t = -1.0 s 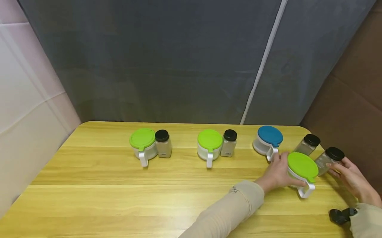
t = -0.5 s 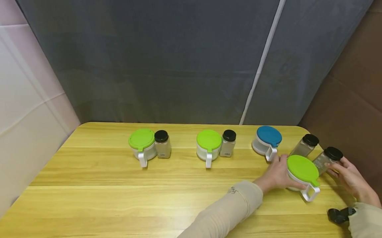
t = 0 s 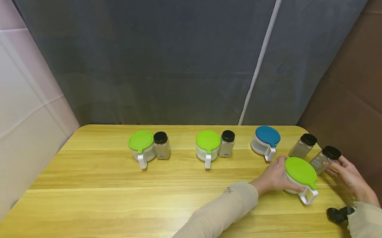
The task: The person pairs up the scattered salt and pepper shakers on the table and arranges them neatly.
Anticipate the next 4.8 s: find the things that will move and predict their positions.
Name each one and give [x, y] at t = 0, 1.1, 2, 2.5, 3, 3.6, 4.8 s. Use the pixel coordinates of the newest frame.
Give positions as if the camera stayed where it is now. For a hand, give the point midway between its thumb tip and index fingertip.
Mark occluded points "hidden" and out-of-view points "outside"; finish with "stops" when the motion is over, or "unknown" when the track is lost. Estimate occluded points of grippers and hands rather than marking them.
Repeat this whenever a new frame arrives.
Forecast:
green-lidded seasoning pot: [300, 177] [290, 178] [254, 185] [222, 186] [195, 185] [163, 189] [134, 191]
black-capped glass shaker: [325, 160] [338, 157] [329, 155] [306, 161] [279, 169] [240, 179] [179, 188]
left hand: [285, 173] [278, 173] [242, 178] [211, 179] [185, 179] [154, 183] [124, 185]
right hand: [315, 156] [329, 153] [321, 153] [297, 156] [271, 166] [230, 175] [169, 186]

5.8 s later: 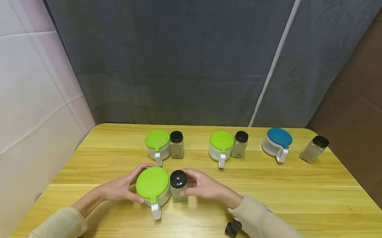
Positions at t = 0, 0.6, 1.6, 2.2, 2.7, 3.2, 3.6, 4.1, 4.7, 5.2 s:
green-lidded seasoning pot: [153, 187] [152, 184] [148, 181] stops
left hand: [142, 180] [139, 178] [135, 176] [134, 175] [131, 148] [153, 151] [178, 168] [208, 183] [233, 184] [245, 176]
right hand: [170, 183] [166, 183] [162, 181] [162, 180] [177, 170] [210, 166] [233, 164] [256, 164] [285, 162] [305, 158]

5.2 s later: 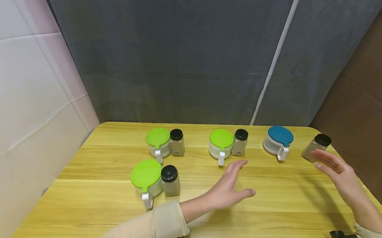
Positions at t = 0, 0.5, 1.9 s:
left hand: [242, 173] [251, 166] [259, 146]
right hand: [305, 156] [318, 152] [318, 147]

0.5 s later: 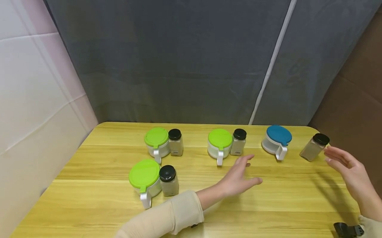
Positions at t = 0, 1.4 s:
left hand: [249, 165] [257, 146]

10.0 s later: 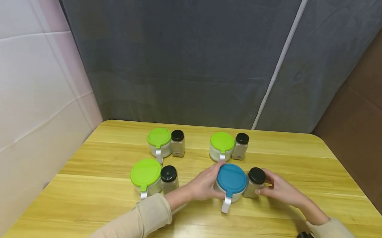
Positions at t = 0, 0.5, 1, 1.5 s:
blue-lidded seasoning pot: [231, 182] [226, 182] [223, 182] [223, 182]
black-capped glass shaker: [254, 182] [249, 182] [245, 183] [245, 183]
left hand: [219, 177] [214, 176] [210, 176] [209, 175]
right hand: [244, 179] [240, 180] [236, 180] [237, 181]

